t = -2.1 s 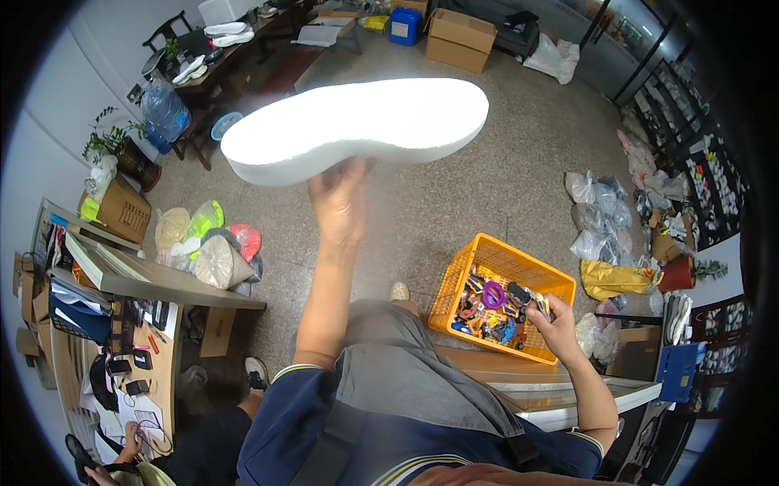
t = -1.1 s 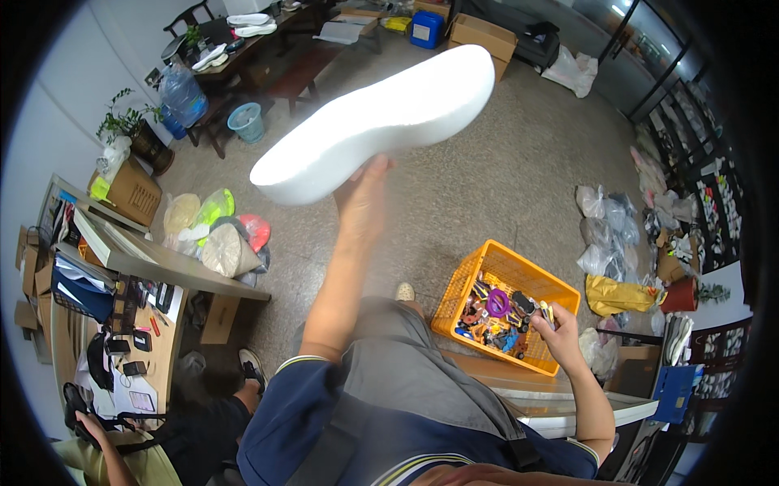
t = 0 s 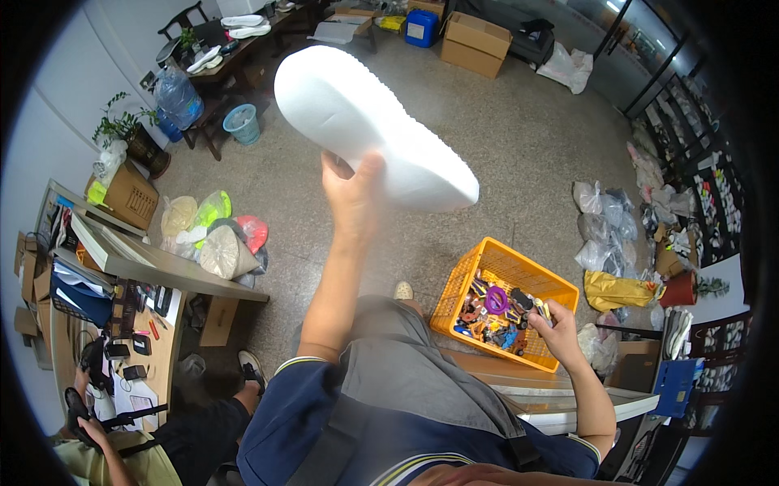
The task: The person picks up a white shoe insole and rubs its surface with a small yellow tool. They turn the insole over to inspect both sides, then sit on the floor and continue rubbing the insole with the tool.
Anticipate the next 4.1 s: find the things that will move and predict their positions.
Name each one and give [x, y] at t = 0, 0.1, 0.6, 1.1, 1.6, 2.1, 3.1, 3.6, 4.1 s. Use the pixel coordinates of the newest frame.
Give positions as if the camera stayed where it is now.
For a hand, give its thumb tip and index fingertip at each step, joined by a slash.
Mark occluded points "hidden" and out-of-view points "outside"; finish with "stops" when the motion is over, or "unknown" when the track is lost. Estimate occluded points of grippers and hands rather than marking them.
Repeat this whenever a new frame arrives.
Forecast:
white shoe sole: [375, 129] [372, 132] [390, 127] [371, 144] [379, 143] [379, 150] [389, 136] [393, 153] [392, 158]
left hand: [380, 153]/[343, 127] [385, 153]/[345, 125] [384, 150]/[358, 142] [383, 152]/[347, 135] [375, 148]/[358, 138] [366, 148]/[357, 140] [401, 159]/[378, 140] [393, 182]/[385, 165] [365, 191]/[375, 164]

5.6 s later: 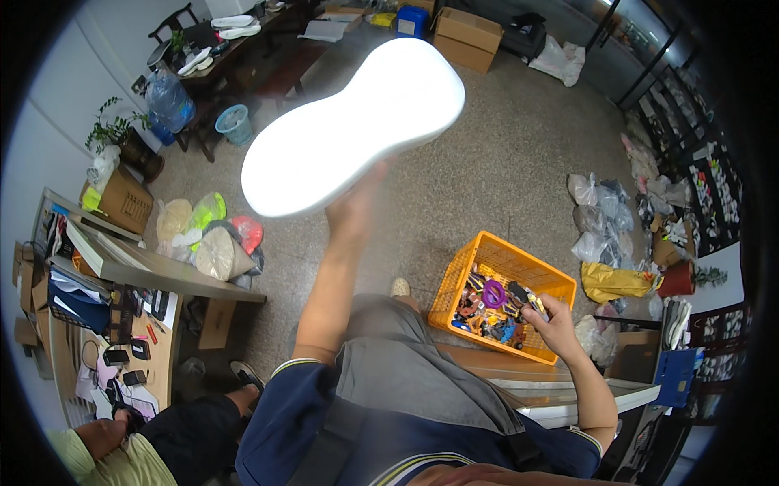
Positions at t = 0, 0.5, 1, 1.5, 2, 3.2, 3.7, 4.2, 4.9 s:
white shoe sole: [353, 130] [468, 194] [507, 237] [486, 242] [480, 242] [516, 221] [517, 224] [513, 225] [521, 212]
small yellow utility knife: [537, 305] [577, 296] [588, 293] [574, 307] [579, 311] [590, 284] [588, 285] [587, 285] [564, 303]
left hand: [382, 160]/[366, 135] [432, 238]/[440, 199] [415, 209]/[425, 168] [430, 210]/[414, 149] [417, 231]/[419, 182] [472, 219]/[468, 152] [454, 210]/[468, 155] [459, 219]/[467, 153] [441, 173]/[448, 146]
right hand: [524, 311]/[528, 314] [559, 288]/[552, 280] [571, 290]/[569, 272] [538, 315]/[551, 297] [544, 315]/[556, 302] [571, 278]/[583, 260] [573, 277]/[585, 260] [566, 282]/[572, 272] [566, 290]/[571, 276]

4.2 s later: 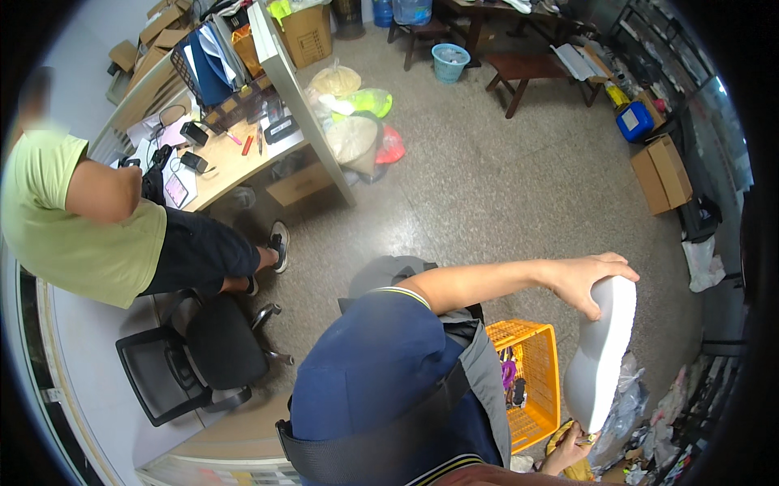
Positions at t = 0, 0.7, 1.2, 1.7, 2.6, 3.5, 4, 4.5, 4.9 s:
white shoe sole: [601, 354] [614, 351] [591, 345] [593, 344] [589, 346] [588, 346] [539, 361] [521, 386] [530, 374]
small yellow utility knife: [585, 440] [561, 436] [557, 446] [554, 449] [550, 444] [548, 443] [540, 431] [527, 431] [541, 398]
left hand: [590, 316]/[634, 281] [617, 280]/[630, 264] [607, 288]/[617, 257] [606, 286]/[615, 249] [592, 320]/[616, 254] [583, 336]/[612, 251] [536, 225]/[537, 199] [324, 303]/[316, 299] [406, 205]/[400, 199]
right hand: [579, 424]/[588, 422] [572, 429]/[583, 423] [553, 427]/[568, 422] [550, 427]/[570, 421] [550, 426]/[564, 419] [549, 426]/[562, 416] [538, 426]/[546, 416] [516, 428]/[527, 426] [535, 397]/[544, 392]

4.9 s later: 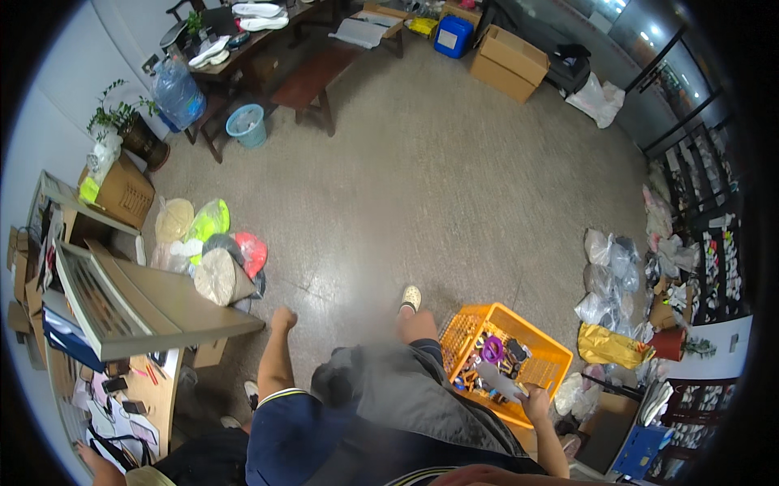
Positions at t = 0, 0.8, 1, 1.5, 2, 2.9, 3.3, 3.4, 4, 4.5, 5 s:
white shoe sole: [499, 380] [343, 172] [318, 154] [341, 135] [381, 74] [356, 100] stops
small yellow utility knife: [523, 391] [374, 146] [348, 91] [295, 95] [290, 116] [295, 109] [302, 105] [317, 102] hidden hidden hidden
left hand: [295, 315]/[287, 312] [344, 177]/[342, 185] [312, 146]/[315, 157] [337, 136]/[341, 137] [370, 83]/[366, 86] [358, 95]/[358, 102] [361, 91]/[362, 99] stops
right hand: [516, 395]/[523, 385] [375, 140]/[361, 138] [349, 91]/[343, 91] [295, 98]/[293, 99] [289, 120]/[289, 120] [295, 110]/[293, 113] [307, 104]/[302, 110] [320, 100]/[315, 107] [343, 100]/[343, 105] [347, 107]/[345, 110] [348, 107]/[345, 110]

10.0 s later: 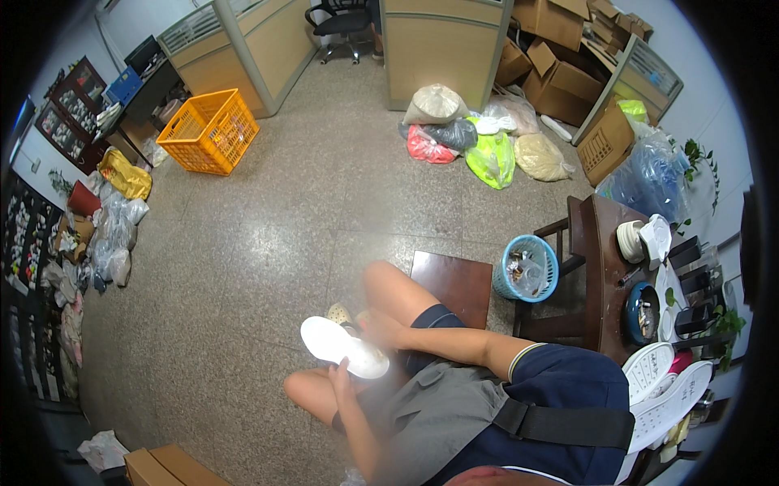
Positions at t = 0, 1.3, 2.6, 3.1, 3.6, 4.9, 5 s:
left hand: [344, 357]/[340, 354] [343, 356]/[340, 354] [346, 364]/[335, 354] [346, 360]/[339, 350] [348, 356]/[340, 346] [359, 356]/[344, 345] [360, 356]/[344, 346]
right hand: [363, 335]/[355, 330] [360, 329]/[373, 332] [354, 337]/[354, 337] [359, 338]/[352, 333] [357, 348]/[344, 325] [362, 351]/[358, 337] [362, 351]/[358, 338]

